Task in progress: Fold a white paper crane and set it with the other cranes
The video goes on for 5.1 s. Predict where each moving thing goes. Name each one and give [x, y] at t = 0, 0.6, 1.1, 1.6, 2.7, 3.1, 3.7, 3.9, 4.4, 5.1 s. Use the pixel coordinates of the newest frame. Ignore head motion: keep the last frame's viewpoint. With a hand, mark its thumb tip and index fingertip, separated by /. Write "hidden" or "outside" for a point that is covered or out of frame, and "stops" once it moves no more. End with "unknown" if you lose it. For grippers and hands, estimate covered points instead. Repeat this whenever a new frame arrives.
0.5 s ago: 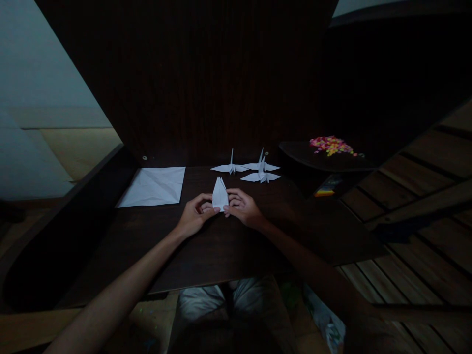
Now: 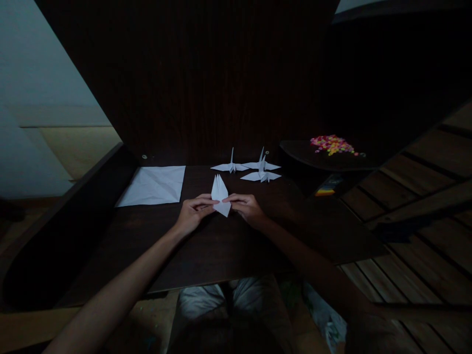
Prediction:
left hand: [218, 209]/[218, 204] [220, 210]/[206, 204] [220, 210]/[206, 203] [220, 212]/[213, 191] [220, 209]/[221, 205] [221, 210]/[222, 210] [224, 215]/[227, 201] [223, 213]/[226, 201] [219, 208]/[216, 210] [218, 204]/[218, 201]

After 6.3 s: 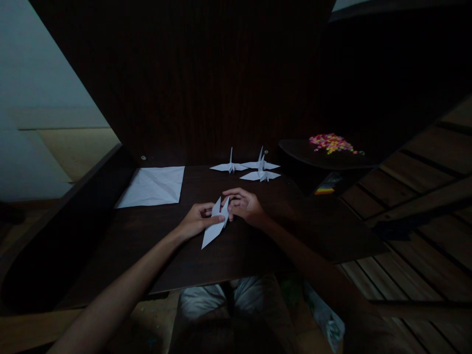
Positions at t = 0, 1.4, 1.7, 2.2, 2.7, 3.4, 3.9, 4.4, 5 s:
white paper crane: [217, 220] [217, 215] [216, 215] [215, 215] [213, 212] [211, 210] [213, 217] [211, 214] [209, 213]
left hand: [225, 219]/[226, 214] [222, 208]/[219, 208] [221, 207]/[218, 208] [219, 207]/[218, 207] [219, 205]/[217, 205] [218, 204]/[216, 204] [222, 209]/[219, 208] [221, 206]/[220, 208] [218, 203]/[218, 205]
right hand: [227, 210]/[223, 195] [228, 199]/[226, 200] [226, 203]/[226, 206] [226, 203]/[227, 207] [226, 203]/[227, 207] [226, 204]/[227, 207] [224, 206]/[226, 210] [223, 207]/[224, 212] [223, 207]/[222, 213]

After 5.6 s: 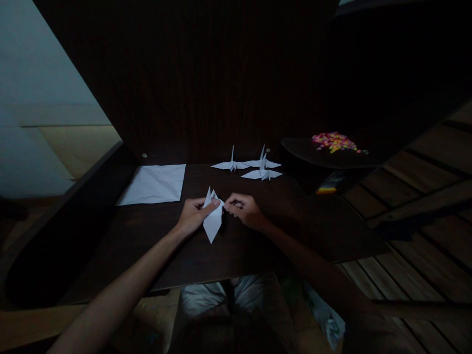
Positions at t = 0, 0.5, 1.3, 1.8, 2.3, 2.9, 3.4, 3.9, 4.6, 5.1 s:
white paper crane: [213, 212] [212, 213] [211, 214] [213, 210] [214, 211] [216, 210] [221, 206] [221, 208] [225, 212] [224, 214]
left hand: [221, 203]/[220, 207] [221, 206]/[220, 211] [219, 204]/[218, 211] [221, 205]/[219, 204] [221, 205]/[219, 205] [221, 204]/[220, 200] [221, 208]/[220, 202] [220, 211]/[220, 207] [224, 215]/[222, 215] [225, 219]/[225, 221]

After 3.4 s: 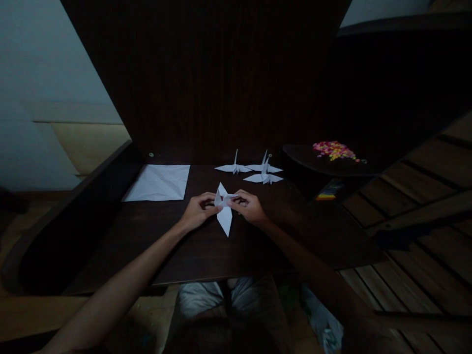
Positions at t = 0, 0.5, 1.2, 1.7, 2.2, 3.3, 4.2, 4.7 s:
white paper crane: [223, 206] [223, 209] [227, 212] [226, 214] [228, 212] [228, 211] [228, 213] [227, 218]
left hand: [223, 208]/[222, 203] [222, 211]/[222, 207] [226, 215]/[224, 216] [227, 219]/[227, 221] [225, 218]/[222, 224] [225, 219]/[221, 222] [220, 204]/[219, 197] [219, 203]/[217, 206]
right hand: [228, 205]/[229, 203] [229, 202]/[229, 203] [226, 209]/[227, 212] [227, 211]/[227, 216] [231, 207]/[232, 211] [234, 199]/[233, 207] [233, 200]/[233, 206] [230, 206]/[231, 210]

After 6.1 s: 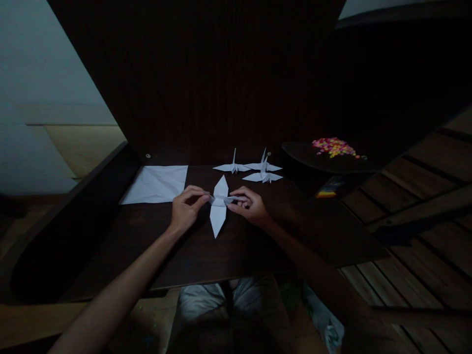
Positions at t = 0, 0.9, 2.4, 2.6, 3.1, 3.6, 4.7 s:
white paper crane: [220, 204] [223, 206] [222, 203] [224, 198] [232, 181] [233, 179] [235, 178]
left hand: [208, 195]/[207, 197] [213, 202]/[211, 203] [209, 196]/[210, 195] [198, 188]/[201, 187] [198, 190]/[201, 189] [199, 191]/[202, 191] [202, 194]/[205, 194]
right hand: [230, 207]/[230, 198] [231, 204]/[234, 203] [230, 202]/[234, 205] [232, 199]/[236, 204] [234, 184]/[234, 188] [235, 181]/[236, 186] [237, 181]/[237, 184]

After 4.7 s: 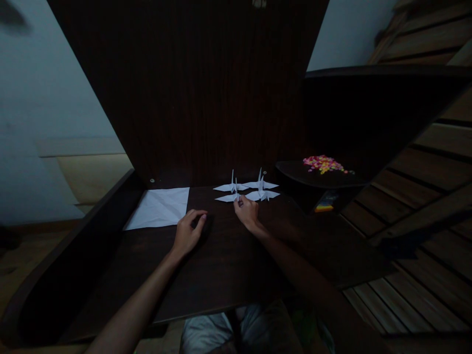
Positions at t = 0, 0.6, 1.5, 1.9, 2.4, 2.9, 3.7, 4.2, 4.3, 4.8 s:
left hand: [205, 216]/[207, 215] [206, 217]/[209, 216] [207, 218]/[209, 218] [207, 219]/[209, 218] [207, 218]/[209, 218] [193, 216]/[188, 208] [181, 215]/[178, 216] stops
right hand: [237, 200]/[237, 203] [238, 200]/[239, 202] [239, 200]/[240, 202] [238, 201]/[240, 202] [237, 201]/[240, 203] [237, 207]/[241, 210] [234, 210]/[239, 208] [237, 200]/[240, 200] [238, 200]/[239, 201] [234, 205]/[234, 204]

